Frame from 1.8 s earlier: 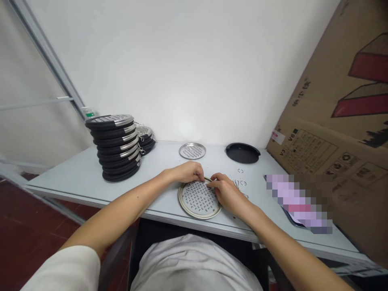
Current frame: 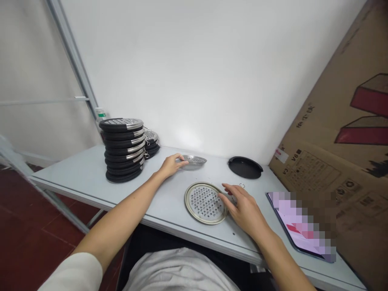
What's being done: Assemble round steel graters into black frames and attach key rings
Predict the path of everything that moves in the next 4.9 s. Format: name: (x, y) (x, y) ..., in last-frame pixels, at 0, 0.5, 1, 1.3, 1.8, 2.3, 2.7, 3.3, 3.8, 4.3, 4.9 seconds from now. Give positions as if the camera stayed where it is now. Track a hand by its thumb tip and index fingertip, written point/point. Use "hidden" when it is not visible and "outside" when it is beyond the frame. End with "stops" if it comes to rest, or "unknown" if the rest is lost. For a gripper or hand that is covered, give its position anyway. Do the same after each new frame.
round metal tray with printed underside: (206, 203) (206, 203) (206, 203) (206, 203) hidden hidden hidden hidden hidden hidden (198, 196)
round perforated steel grater lid: (192, 162) (192, 167) (204, 179) (204, 194) (204, 201) (203, 202) (202, 201) (203, 201) (203, 203) (200, 218) (197, 191)
left hand: (188, 162)/(184, 162) (172, 168)/(172, 171) (186, 182)/(184, 188) (190, 190)/(179, 204) (191, 198)/(179, 209) (191, 228)/(193, 190) (192, 219)/(193, 189) (193, 225)/(197, 191) (197, 236)/(201, 201) (200, 236)/(207, 226) (190, 183)/(192, 177)
right hand: (221, 194)/(221, 186) (224, 196)/(220, 189) (224, 191)/(226, 174) (220, 191)/(220, 187) (219, 197)/(218, 191) (212, 228)/(213, 191) (211, 224)/(213, 189) (212, 226)/(213, 189) (216, 226)/(213, 194) (223, 229)/(214, 198) (208, 187)/(204, 187)

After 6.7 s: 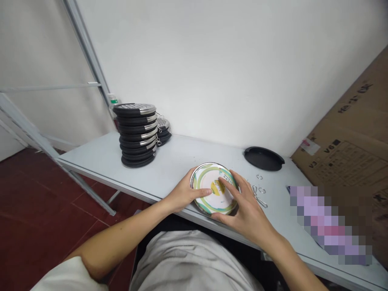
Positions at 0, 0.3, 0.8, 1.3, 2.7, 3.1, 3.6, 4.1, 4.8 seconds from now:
round perforated steel grater lid: (213, 187) (213, 188) (215, 187) (219, 181) (220, 190) (222, 189) (221, 191) (222, 192) (220, 188)
round black plastic frame: (264, 158) (264, 158) (264, 158) (264, 158) (264, 158) (265, 155) (213, 156) (195, 163) (200, 181)
left hand: (213, 192)/(208, 168) (213, 192)/(208, 171) (210, 189)/(206, 171) (202, 183)/(209, 174) (224, 167)/(232, 155) (250, 152)/(252, 156) (210, 167)/(214, 166) (184, 177)/(185, 165) (194, 198)/(196, 182)
right hand: (216, 211)/(221, 178) (215, 210)/(220, 177) (234, 187)/(223, 185) (238, 192)/(233, 181) (222, 221)/(228, 186) (218, 221)/(222, 181) (221, 221)/(224, 185) (225, 210)/(228, 186) (221, 208)/(226, 184)

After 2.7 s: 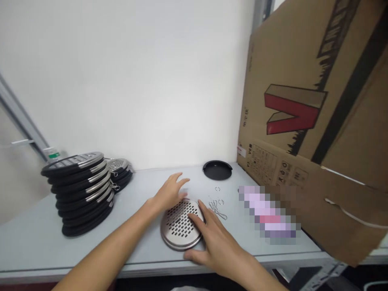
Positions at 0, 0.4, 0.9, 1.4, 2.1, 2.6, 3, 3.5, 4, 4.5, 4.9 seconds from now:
round black plastic frame: (217, 170) (217, 169) (173, 187) (155, 202) (159, 222) (168, 224) (170, 227) (170, 224) (169, 223) (163, 211) (170, 222)
left hand: (185, 194)/(189, 180) (206, 170)/(209, 172) (172, 199)/(177, 196) (147, 222)/(147, 207) (157, 246)/(158, 224) (166, 253)/(169, 216) (165, 254)/(168, 215) (166, 251)/(168, 215) (166, 248)/(169, 216) (149, 208)/(151, 217) (159, 218)/(154, 235)
right hand: (189, 261)/(190, 214) (185, 263)/(184, 211) (188, 261)/(187, 214) (190, 245)/(191, 213) (188, 244)/(189, 212) (198, 238)/(197, 207) (195, 238)/(192, 208) (193, 236)/(191, 203) (226, 216)/(223, 210) (228, 219)/(220, 214) (223, 212)/(219, 212)

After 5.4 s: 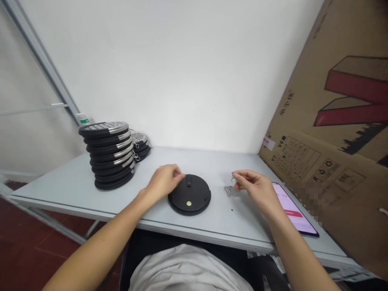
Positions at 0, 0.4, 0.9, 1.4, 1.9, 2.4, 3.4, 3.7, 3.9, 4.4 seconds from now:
small metal key ring: (233, 178) (244, 171) (243, 172) (188, 185) (192, 190) (193, 185) (191, 188) stops
small metal wire hook: (229, 191) (234, 184) (238, 177) (184, 185) (190, 189) (189, 187) (188, 188) (189, 190) (186, 187) (187, 187)
left hand: (187, 176)/(183, 179) (241, 192)/(235, 187) (239, 187)/(240, 185) (181, 187)/(189, 184) (189, 189)/(193, 182) (190, 188)/(192, 184) (187, 187)/(189, 187) (188, 188)/(190, 186) (183, 185)/(186, 183) (187, 184)/(187, 184)
right hand: (234, 173)/(234, 176) (249, 173)/(249, 172) (245, 174)/(245, 170) (189, 185)/(185, 187) (193, 191)/(191, 200) (196, 186)/(189, 187) (195, 190)/(189, 194) (195, 189)/(188, 193) (194, 190)/(186, 192) (191, 190)/(190, 191)

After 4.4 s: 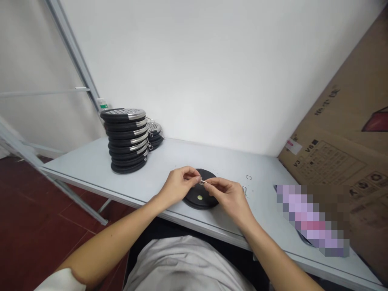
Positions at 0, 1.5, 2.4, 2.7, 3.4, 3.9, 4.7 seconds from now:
round black plastic frame: (201, 190) (201, 190) (202, 197) (202, 197) (202, 199) (201, 197) (187, 169)
small metal key ring: (203, 182) (202, 169) (203, 173) (202, 173) (202, 174) (205, 173) hidden
small metal wire hook: (200, 180) (200, 168) (201, 172) (200, 173) (200, 173) (202, 173) hidden
left hand: (201, 178)/(200, 177) (201, 171)/(202, 169) (197, 172)/(203, 173) (196, 175)/(202, 174) (197, 175)/(204, 176) (198, 171)/(207, 172) (177, 160)/(178, 163)
right hand: (205, 184)/(204, 185) (210, 176)/(202, 172) (209, 176)/(201, 174) (209, 177)/(202, 176) (208, 177)/(200, 178) (211, 177)/(205, 175) (224, 169)/(219, 166)

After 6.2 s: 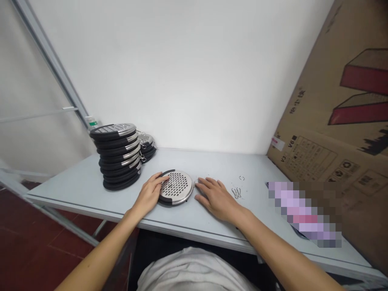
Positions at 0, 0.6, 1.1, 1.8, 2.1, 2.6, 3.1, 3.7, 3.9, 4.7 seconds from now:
round perforated steel grater lid: (177, 186) (198, 198) (198, 193) (197, 199) (197, 199) (198, 199) (201, 195) (198, 186) stops
round black plastic frame: (170, 188) (192, 203) (198, 201) (197, 206) (197, 206) (198, 206) (197, 201) (191, 189) stops
left hand: (159, 183)/(168, 177) (190, 223)/(185, 192) (194, 222)/(186, 180) (188, 230)/(192, 182) (189, 230)/(193, 179) (190, 228)/(192, 179) (186, 213)/(194, 192) (190, 206)/(194, 187) (190, 205)/(193, 186) (185, 183)/(180, 171)
right hand: (198, 196)/(195, 185) (215, 190)/(213, 188) (206, 220)/(207, 184) (203, 229)/(205, 182) (203, 228)/(204, 182) (203, 227)/(203, 185) (209, 200)/(213, 182) (230, 188)/(226, 182) (253, 182)/(241, 176) (205, 183)/(213, 187)

